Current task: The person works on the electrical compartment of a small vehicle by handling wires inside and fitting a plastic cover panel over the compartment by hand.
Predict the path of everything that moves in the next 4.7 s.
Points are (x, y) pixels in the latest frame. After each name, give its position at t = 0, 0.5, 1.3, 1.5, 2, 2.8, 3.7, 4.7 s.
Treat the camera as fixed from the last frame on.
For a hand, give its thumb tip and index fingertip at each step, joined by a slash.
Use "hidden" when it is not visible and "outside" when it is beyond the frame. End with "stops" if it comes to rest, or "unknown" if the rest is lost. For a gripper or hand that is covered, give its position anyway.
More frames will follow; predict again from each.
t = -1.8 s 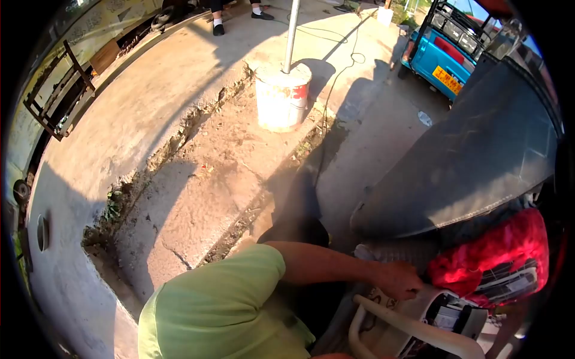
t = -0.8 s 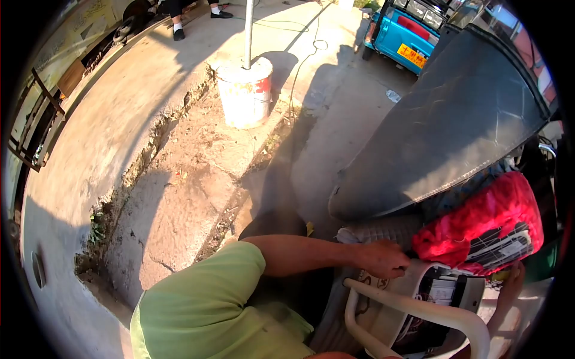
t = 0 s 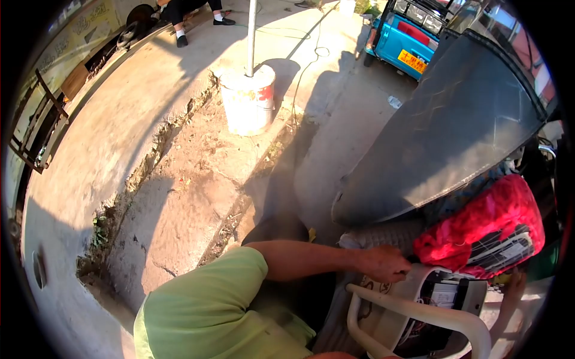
right hand: (516, 272)/(517, 267) (519, 268)/(521, 262) (517, 273)/(521, 266) (517, 273)/(518, 267) (517, 269)/(513, 279) (516, 272)/(521, 264) stops

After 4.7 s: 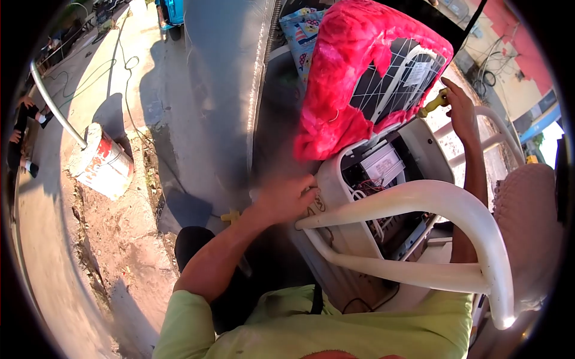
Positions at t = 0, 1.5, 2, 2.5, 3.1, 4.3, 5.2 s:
left hand: (315, 192)/(311, 188) (315, 190)/(312, 186) (315, 192)/(310, 189) (313, 192)/(308, 189) (310, 186)/(308, 184) (172, 107)/(191, 116) (180, 104)/(197, 114)
right hand: (449, 90)/(442, 79) (414, 116)/(412, 116) (397, 132)/(397, 132) (398, 130)/(400, 131) stops

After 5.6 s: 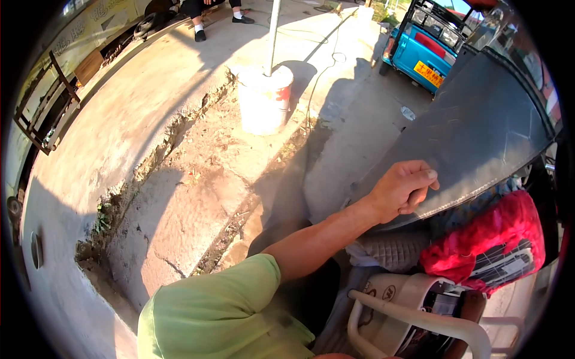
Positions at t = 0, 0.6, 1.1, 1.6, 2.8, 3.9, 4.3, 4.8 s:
yellow-handled screwdriver: hidden hidden hidden hidden hidden (495, 306) (498, 295) (500, 291)
left hand: (431, 172)/(432, 188) (430, 171)/(431, 185) (429, 171)/(430, 184) (431, 172)/(432, 185) (370, 131)/(338, 70) (413, 161)/(419, 167) unknown
right hand: (470, 293)/(470, 296) (470, 293)/(470, 296) (470, 293)/(470, 297) (470, 293)/(469, 296) (471, 292)/(470, 293) (519, 293)/(520, 283) (520, 287)/(522, 279) (520, 281)/(520, 274)

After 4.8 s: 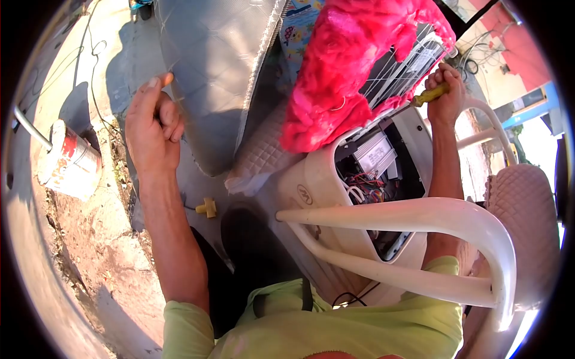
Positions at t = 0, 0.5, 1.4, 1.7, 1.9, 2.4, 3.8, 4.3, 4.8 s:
yellow-handled screwdriver: (428, 96) (429, 97) (422, 91) (425, 96) (425, 96) (426, 97) (420, 110) (425, 102) (424, 101)
right hand: (446, 72)/(439, 65) (449, 75)/(440, 66) (437, 74)/(433, 63) (430, 77)/(437, 76) (429, 82)/(434, 77) (430, 83)/(435, 75) (428, 99)/(432, 91) (432, 90)/(436, 83) (432, 88)/(436, 81)

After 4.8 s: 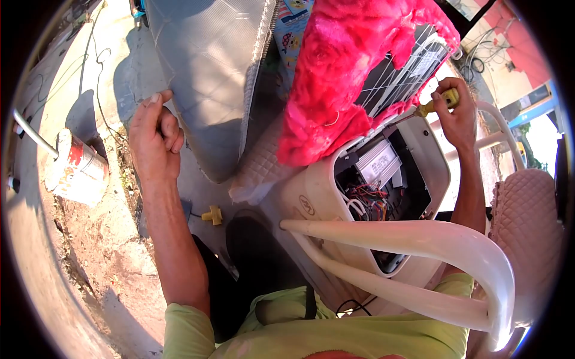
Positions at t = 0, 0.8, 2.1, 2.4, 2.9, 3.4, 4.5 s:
left hand: (155, 96)/(170, 94) (156, 96)/(171, 94) (163, 94)/(175, 93) (160, 94)/(171, 93) (157, 97)/(170, 95) (155, 99)/(167, 98) (89, 144)/(88, 114)
right hand: (436, 93)/(440, 85) (435, 93)/(439, 84) (437, 90)/(438, 78) (434, 86)/(441, 76) (433, 82)/(438, 84) (442, 84)/(438, 71) (444, 82)/(444, 75)

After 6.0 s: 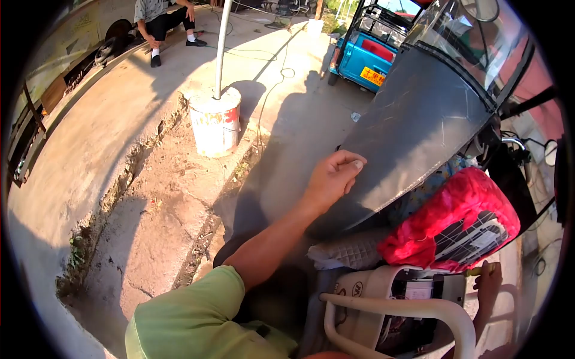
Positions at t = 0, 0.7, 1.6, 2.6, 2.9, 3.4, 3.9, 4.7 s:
yellow-handled screwdriver: (473, 272) (474, 269) (474, 262) (478, 252) (434, 258) (433, 275) (431, 285) (421, 284)
small black screw: hidden hidden hidden hidden (379, 219) (406, 254) (421, 276) (411, 272)
left hand: (360, 163)/(364, 165) (358, 161)/(362, 163) (350, 158)/(357, 160) (342, 156)/(367, 166) (360, 181)/(396, 196) (391, 213)/(413, 226) (390, 226)/(397, 239) (386, 255)/(388, 252)
right hand: (487, 261)/(486, 269) (487, 256)/(486, 265) (496, 245)/(488, 238) (490, 238)/(485, 237) (421, 249)/(424, 241) (393, 253)/(396, 245) (423, 280)/(426, 276) (414, 277)/(417, 272)

